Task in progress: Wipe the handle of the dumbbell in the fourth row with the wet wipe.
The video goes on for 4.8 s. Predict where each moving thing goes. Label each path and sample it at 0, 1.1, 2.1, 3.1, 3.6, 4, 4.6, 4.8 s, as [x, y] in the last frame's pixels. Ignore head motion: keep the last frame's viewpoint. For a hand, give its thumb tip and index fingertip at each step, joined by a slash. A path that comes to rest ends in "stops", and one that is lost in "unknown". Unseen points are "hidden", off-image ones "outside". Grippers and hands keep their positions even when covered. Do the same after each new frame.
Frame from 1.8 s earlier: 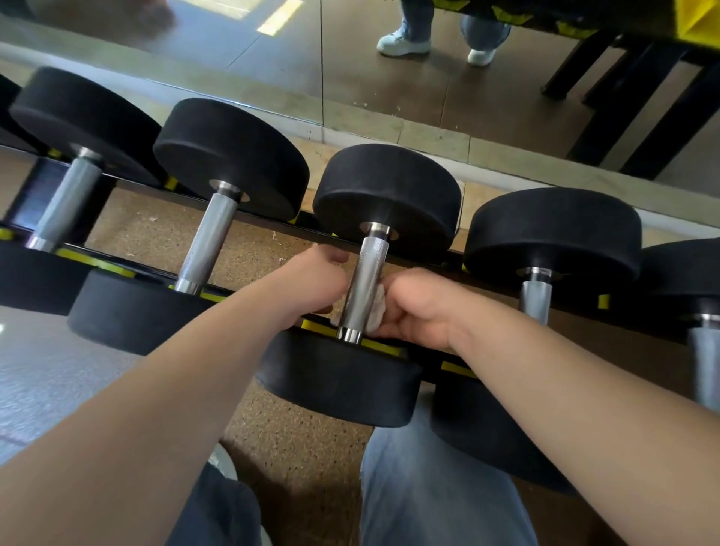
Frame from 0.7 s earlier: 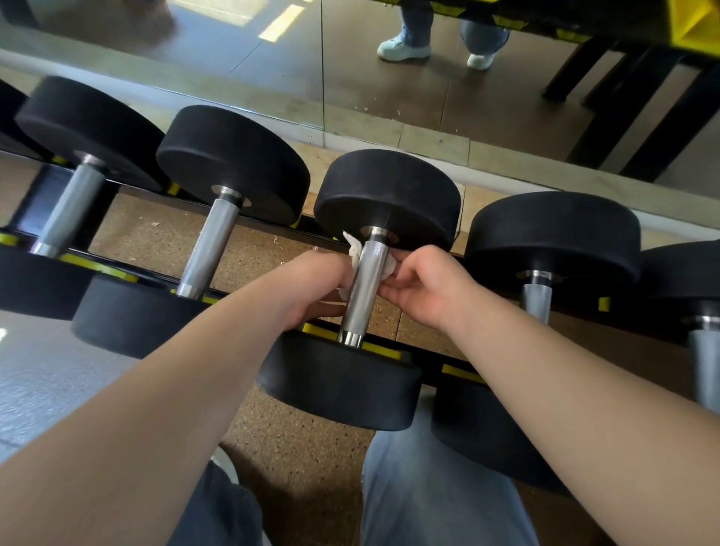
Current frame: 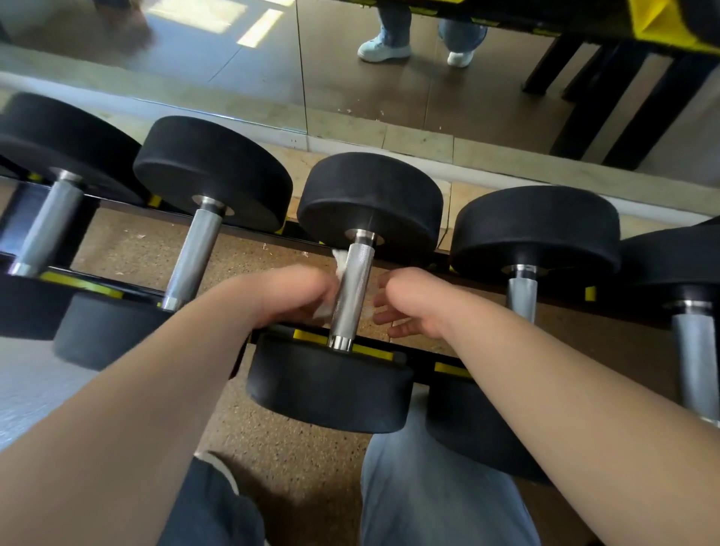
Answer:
white wet wipe: [334, 281] [360, 310] [359, 338] [363, 328] [340, 321] [355, 255] [343, 271] [332, 324]
left hand: [330, 305]/[339, 307] [336, 305]/[370, 310] [328, 326]/[328, 325] [361, 328]/[358, 320] [329, 312]/[332, 305] [343, 266]/[350, 261] [345, 268]/[354, 261] [323, 326]/[340, 328]
right hand: [388, 287]/[372, 287] [385, 274]/[368, 271] [383, 273]/[363, 262] [365, 294]/[349, 296] [377, 271]/[359, 274] [372, 269]/[356, 270] [372, 271]/[355, 272] [372, 274]/[356, 276]

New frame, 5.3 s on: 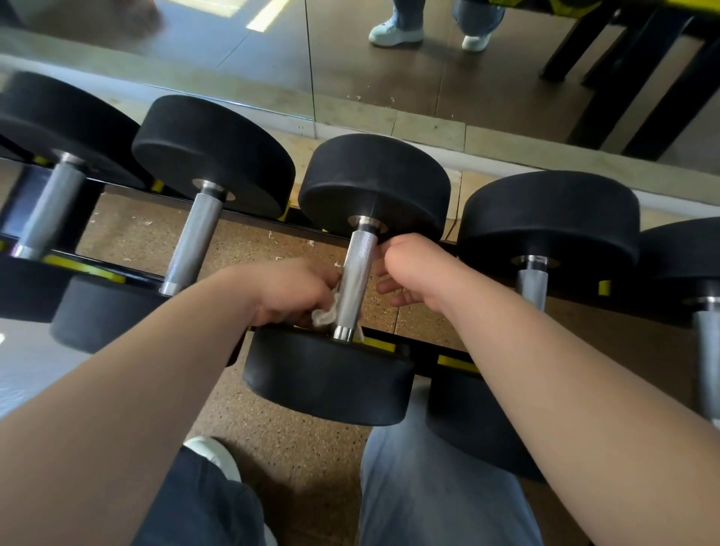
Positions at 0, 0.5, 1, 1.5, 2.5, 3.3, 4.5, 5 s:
white wet wipe: [328, 315] [353, 322] [358, 326] [347, 266] [377, 263] [376, 261] [368, 301] [340, 260]
left hand: [323, 310]/[350, 306] [361, 325]/[358, 312] [351, 338]/[352, 326] [337, 248]/[336, 228] [338, 271]/[349, 256] [336, 279]/[348, 257] [333, 284]/[358, 287] [339, 268]/[355, 257]
right hand: [383, 254]/[372, 252] [373, 269]/[357, 271] [387, 242]/[373, 252] [343, 260]/[349, 249] [373, 272]/[357, 265] [387, 262]/[379, 250] [368, 307]/[354, 294] [383, 292]/[364, 270]

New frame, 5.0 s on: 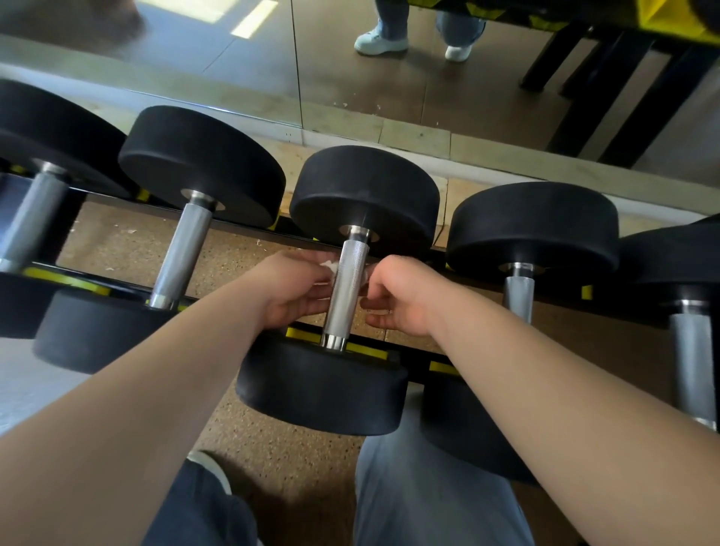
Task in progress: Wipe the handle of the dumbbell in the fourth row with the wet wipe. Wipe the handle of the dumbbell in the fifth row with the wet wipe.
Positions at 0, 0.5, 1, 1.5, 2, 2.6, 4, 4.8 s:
white wet wipe: [332, 269] [333, 254] [343, 248] [351, 287] [331, 255] [213, 252] [193, 251] [191, 282]
left hand: [331, 277]/[347, 266] [330, 267]/[344, 249] [353, 254]/[342, 240] [362, 297]/[352, 283] [339, 260]/[337, 246] [210, 268]/[213, 242] [168, 246]/[197, 230] [187, 215]/[208, 222]
right hand: [375, 301]/[356, 279] [381, 286]/[363, 272] [365, 278]/[350, 270] [375, 269]/[357, 272] [335, 255]/[344, 251] [212, 254]/[224, 246] [193, 246]/[199, 235] [188, 288]/[176, 280]

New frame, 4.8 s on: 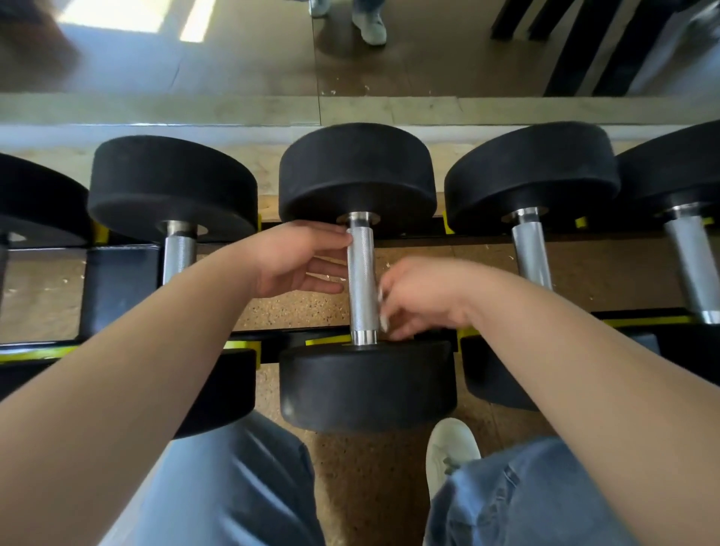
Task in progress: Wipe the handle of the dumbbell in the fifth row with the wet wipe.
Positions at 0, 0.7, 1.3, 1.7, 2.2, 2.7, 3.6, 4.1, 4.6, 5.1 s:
white wet wipe: [382, 308] [381, 255] [343, 285] [346, 252] [374, 236] [378, 261] [381, 256] [359, 245] [344, 245] [354, 231]
left hand: [351, 240]/[363, 243] [353, 249]/[366, 262] [346, 280]/[360, 274] [332, 257]/[349, 261] [350, 270]/[358, 268] [350, 267]/[371, 265] [356, 271]/[380, 254] [345, 268]/[375, 242] [342, 242]/[355, 237] [360, 245]/[352, 238]
right hand: [383, 315]/[364, 311] [370, 251]/[374, 242] [348, 276]/[337, 273] [352, 245]/[338, 237] [377, 238]/[369, 243] [382, 287]/[363, 269] [382, 232]/[377, 230] [383, 234]/[377, 233] [376, 242]/[368, 239] [377, 252]/[365, 243]

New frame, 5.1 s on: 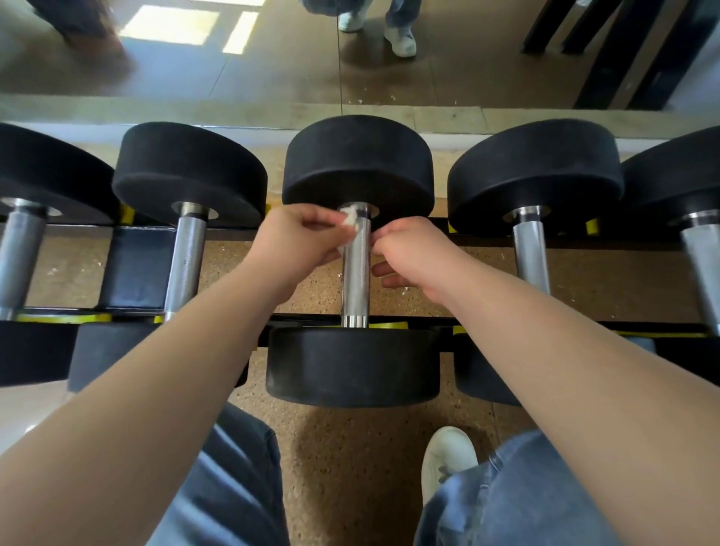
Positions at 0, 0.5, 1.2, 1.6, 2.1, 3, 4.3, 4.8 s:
white wet wipe: [350, 218] [358, 220] [376, 307] [374, 306] [372, 307] [335, 300] [374, 283] [356, 274]
left hand: [356, 233]/[348, 225] [368, 235]/[365, 229] [373, 322]/[379, 313] [374, 323]/[376, 314] [366, 325]/[370, 318] [331, 294]/[344, 297] [318, 283]/[361, 272] [317, 290]/[360, 272]
right hand: [374, 242]/[364, 234] [377, 243]/[364, 235] [382, 238]/[365, 232] [379, 239]/[366, 232] [380, 241]/[372, 233] [373, 246]/[365, 238] [351, 280]/[363, 272] [344, 267]/[340, 256]

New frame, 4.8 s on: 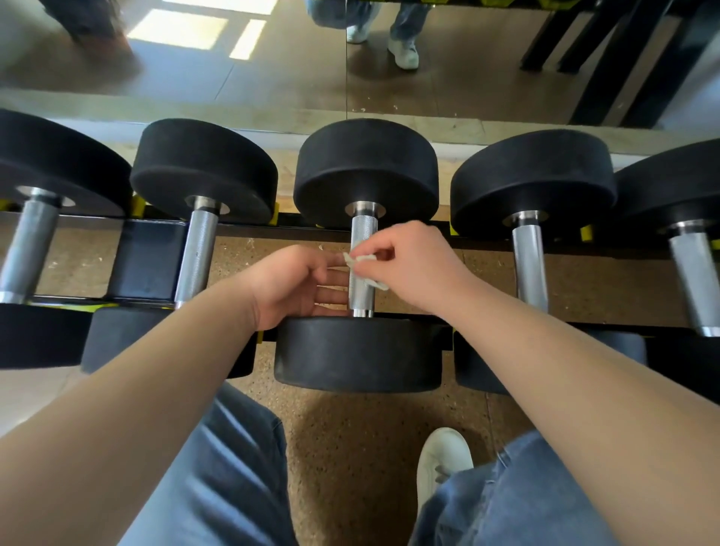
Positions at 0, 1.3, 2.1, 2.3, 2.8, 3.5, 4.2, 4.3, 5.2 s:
white wet wipe: [363, 269] [377, 223] [344, 294] [357, 236] [358, 226] [348, 297] [345, 246] [346, 263] [378, 233]
left hand: [326, 283]/[366, 268] [320, 287]/[354, 269] [328, 270]/[346, 247] [347, 259]/[354, 251] [352, 228]/[348, 222] [354, 300]/[343, 302] [350, 262]/[370, 254] [344, 282]/[366, 277] [383, 238]/[387, 231]
right hand: [352, 261]/[347, 251] [379, 226]/[367, 201] [369, 280]/[327, 288] [372, 233]/[355, 222] [381, 241]/[366, 217] [382, 233]/[371, 228] [390, 223]/[378, 222] [394, 222]/[379, 219] [385, 230]/[374, 209]

